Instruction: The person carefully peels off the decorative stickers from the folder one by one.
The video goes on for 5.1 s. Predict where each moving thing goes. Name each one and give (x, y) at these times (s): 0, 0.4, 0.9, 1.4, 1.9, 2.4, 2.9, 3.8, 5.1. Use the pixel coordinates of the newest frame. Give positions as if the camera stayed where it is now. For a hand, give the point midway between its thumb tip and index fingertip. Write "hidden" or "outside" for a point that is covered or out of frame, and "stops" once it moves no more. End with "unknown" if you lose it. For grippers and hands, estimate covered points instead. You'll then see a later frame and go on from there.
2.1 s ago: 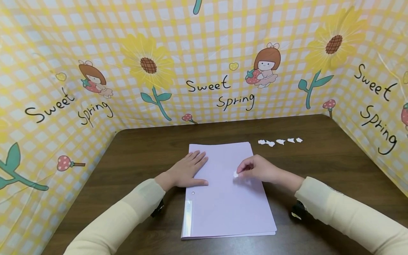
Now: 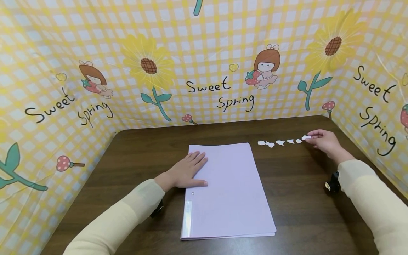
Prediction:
right hand: (297, 137) (302, 138) (301, 140) (300, 141) (300, 141) (301, 140) (302, 140) (290, 136) (233, 157)

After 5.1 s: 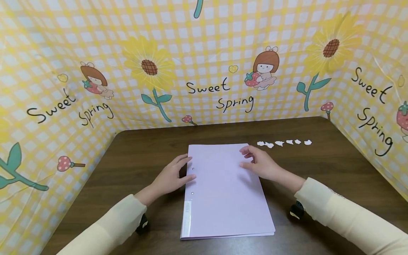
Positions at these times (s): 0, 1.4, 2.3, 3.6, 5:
lilac folder: (224, 187) (225, 187) (223, 183) (226, 179) (239, 165)
left hand: (187, 166) (179, 161) (180, 157) (196, 150) (224, 141)
right hand: (232, 157) (211, 187) (209, 183) (200, 141) (232, 122)

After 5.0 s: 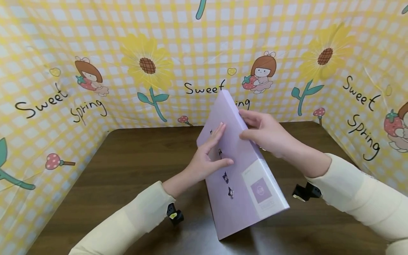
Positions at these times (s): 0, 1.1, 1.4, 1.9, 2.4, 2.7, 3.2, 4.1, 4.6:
lilac folder: (237, 166) (218, 178) (216, 177) (212, 177) (214, 180) stops
left hand: (223, 142) (180, 157) (176, 160) (174, 161) (175, 163) (176, 164) (176, 165) (177, 167) (176, 168)
right hand: (231, 123) (239, 149) (239, 151) (237, 155) (238, 160) stops

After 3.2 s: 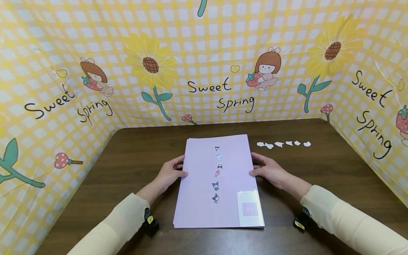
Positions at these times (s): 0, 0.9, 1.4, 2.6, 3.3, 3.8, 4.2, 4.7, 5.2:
left hand: (180, 164) (181, 166) (180, 167) (193, 167) (193, 169) stops

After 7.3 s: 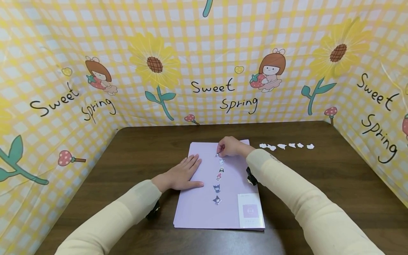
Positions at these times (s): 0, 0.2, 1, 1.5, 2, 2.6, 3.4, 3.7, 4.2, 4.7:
black-eared cartoon sticker with white back: (217, 155) (217, 156) (219, 157) (218, 157) (219, 157) (218, 155) (219, 154) (221, 153) (234, 146) (250, 147)
right hand: (212, 154) (212, 155) (211, 155) (211, 155) (212, 155) (213, 155) (214, 152) (216, 150) (228, 146) (245, 147)

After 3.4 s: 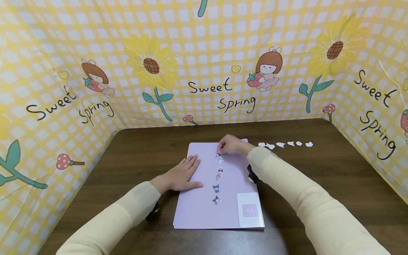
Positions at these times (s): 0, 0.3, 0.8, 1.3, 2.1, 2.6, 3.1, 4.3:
black-eared cartoon sticker with white back: (218, 154) (219, 153) (232, 146) (249, 146) (263, 153) (262, 155) (262, 155) hidden
right hand: (212, 152) (215, 150) (226, 146) (244, 146) (257, 153) (256, 155) (256, 155) (231, 150)

